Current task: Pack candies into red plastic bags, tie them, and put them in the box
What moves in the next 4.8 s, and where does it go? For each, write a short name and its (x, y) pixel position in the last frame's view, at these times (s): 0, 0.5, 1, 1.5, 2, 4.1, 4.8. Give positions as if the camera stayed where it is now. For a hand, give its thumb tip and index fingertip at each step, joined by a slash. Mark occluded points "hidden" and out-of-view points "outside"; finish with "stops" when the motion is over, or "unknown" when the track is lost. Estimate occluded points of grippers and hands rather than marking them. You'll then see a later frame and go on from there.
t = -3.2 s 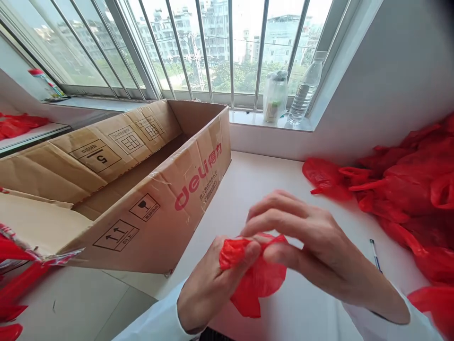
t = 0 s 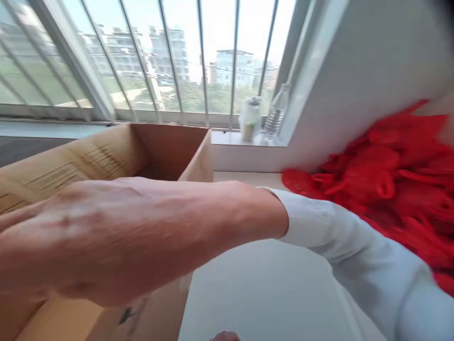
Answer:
red plastic bag of candies: hidden outside (432, 298) (302, 289) (295, 288) (328, 315) (309, 268)

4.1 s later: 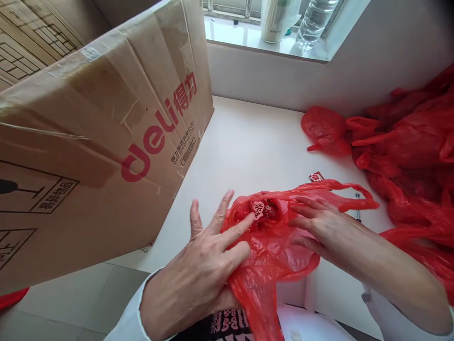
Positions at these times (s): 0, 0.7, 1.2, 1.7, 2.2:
red plastic bag of candies: (268, 242) (273, 206) (275, 208) (257, 234) (239, 262)
left hand: (251, 272)/(242, 266) (289, 252)/(276, 208) (251, 233)/(270, 227) (215, 187)/(225, 220) (291, 275)/(269, 199)
right hand: (291, 234)/(290, 224) (284, 206)/(280, 204) (292, 210)/(281, 206) (301, 164)/(295, 154) (245, 233)/(251, 233)

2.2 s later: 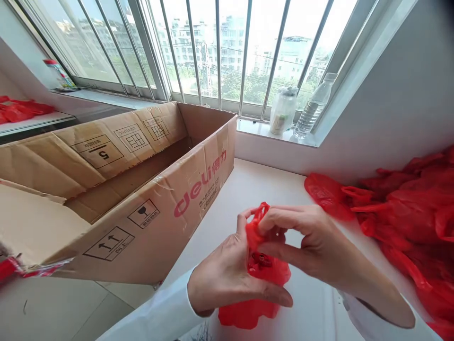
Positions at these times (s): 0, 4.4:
left hand: (292, 300)/(277, 242) (241, 269)/(251, 270)
right hand: (262, 254)/(265, 255) (383, 307)/(359, 270)

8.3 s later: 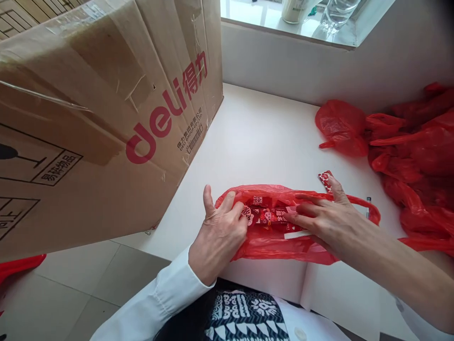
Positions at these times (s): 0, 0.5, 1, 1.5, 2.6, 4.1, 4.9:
red plastic bag of candies: (275, 225) (283, 220) (283, 222) (281, 209) (273, 207) (280, 222) (274, 214)
left hand: (243, 222)/(240, 229) (249, 214)/(255, 220) (245, 212)/(250, 217) (243, 205)/(257, 193) (245, 220)/(253, 210) (254, 209)/(257, 215) (257, 209)/(268, 195)

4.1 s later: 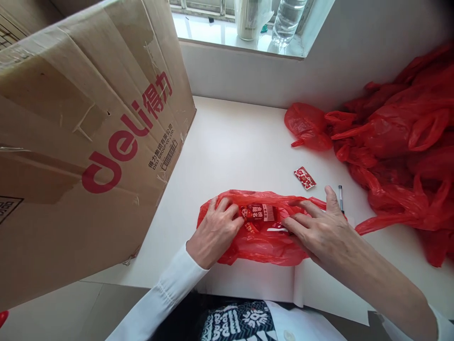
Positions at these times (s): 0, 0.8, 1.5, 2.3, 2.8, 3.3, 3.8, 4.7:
red plastic bag of candies: (259, 229) (254, 222) (253, 225) (253, 225) (253, 225) (257, 223) (263, 226) (254, 300)
dark red candy packet: hidden (253, 204) (256, 212) (276, 298) (286, 295) (290, 176) (289, 181) (289, 181)
left hand: (237, 219)/(242, 224) (240, 219)/(249, 202) (249, 215)/(250, 216) (280, 307)/(268, 285) (281, 320)/(264, 269) (222, 248)/(235, 221) (232, 248)/(239, 224) (257, 262)/(267, 279)
right hand: (306, 225)/(294, 233) (281, 214)/(271, 212) (260, 220)/(262, 215) (281, 318)/(279, 297) (301, 323)/(288, 292) (292, 177)/(291, 172) (326, 224)/(317, 210) unknown

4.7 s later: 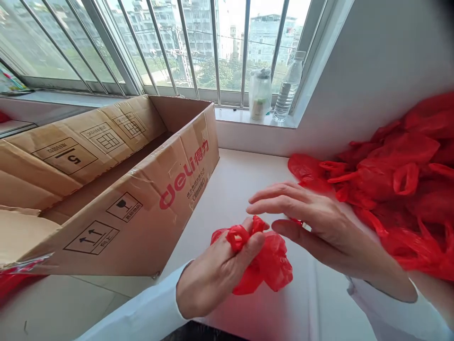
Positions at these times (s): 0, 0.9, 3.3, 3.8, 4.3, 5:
red plastic bag of candies: (259, 259) (237, 260) hidden hidden (69, 221) (69, 221)
red plastic bag of candies: (411, 248) (411, 248) (411, 248) (420, 254) (339, 243) (233, 230)
left hand: (260, 233)/(267, 257) (228, 243)/(237, 246) unknown
right hand: (266, 235)/(244, 224) (233, 239)/(214, 222) unknown

